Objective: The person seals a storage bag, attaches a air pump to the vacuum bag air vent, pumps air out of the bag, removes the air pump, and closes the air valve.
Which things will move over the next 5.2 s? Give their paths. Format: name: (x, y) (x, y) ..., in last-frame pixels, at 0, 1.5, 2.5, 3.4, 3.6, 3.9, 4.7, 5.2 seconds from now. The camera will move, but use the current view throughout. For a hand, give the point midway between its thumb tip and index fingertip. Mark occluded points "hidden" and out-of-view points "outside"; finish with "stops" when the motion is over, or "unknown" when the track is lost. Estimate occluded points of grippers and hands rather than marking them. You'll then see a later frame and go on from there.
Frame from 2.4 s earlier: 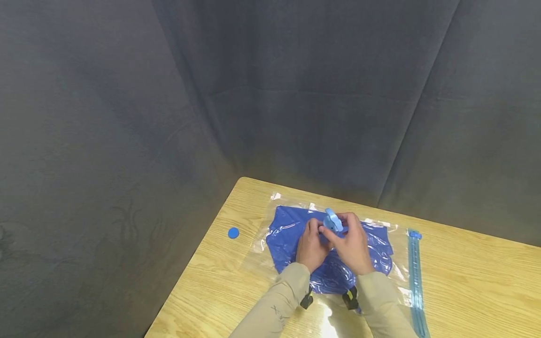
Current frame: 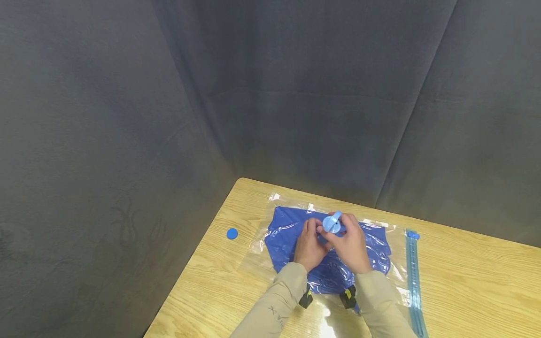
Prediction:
right hand: (323, 219) (326, 219) (324, 220) (326, 218) (327, 218) (329, 217) (333, 217) (339, 223)

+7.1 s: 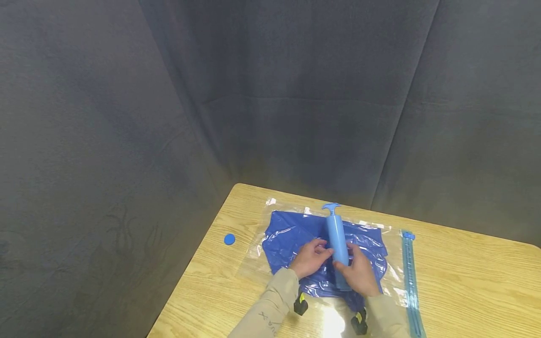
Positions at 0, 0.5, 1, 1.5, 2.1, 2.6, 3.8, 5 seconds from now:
light blue hand air pump: (338, 248) (372, 249) (415, 260) (437, 273) (440, 280) (440, 280) (439, 276) (449, 284)
left hand: (327, 243) (310, 253) (303, 257) stops
right hand: (338, 247) (370, 248) (411, 258) (431, 273) (435, 280) (438, 279) (420, 263) (360, 268)

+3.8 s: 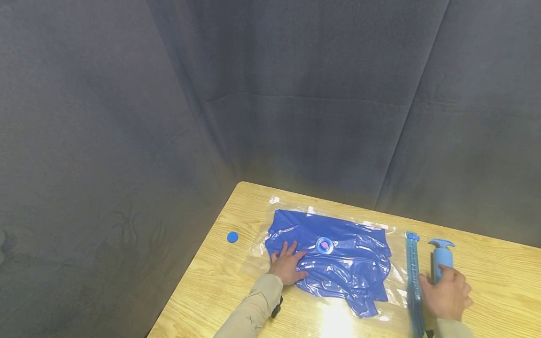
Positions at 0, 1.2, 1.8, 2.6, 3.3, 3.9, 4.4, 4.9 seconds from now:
light blue hand air pump: (444, 278) (454, 287) stops
right hand: (424, 264) (363, 268) (363, 270) unknown

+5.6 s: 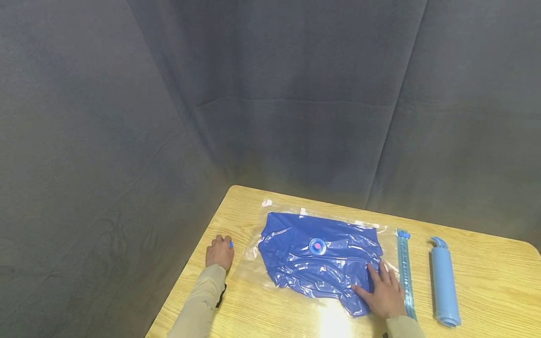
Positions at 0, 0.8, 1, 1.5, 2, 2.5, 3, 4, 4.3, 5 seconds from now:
round blue valve cap: (228, 244) (265, 238) (276, 238) (292, 243) (307, 247) (314, 247) (318, 246) stops
left hand: (236, 239) (269, 233) (278, 234) (294, 239) (307, 243) (312, 243) (316, 240) stops

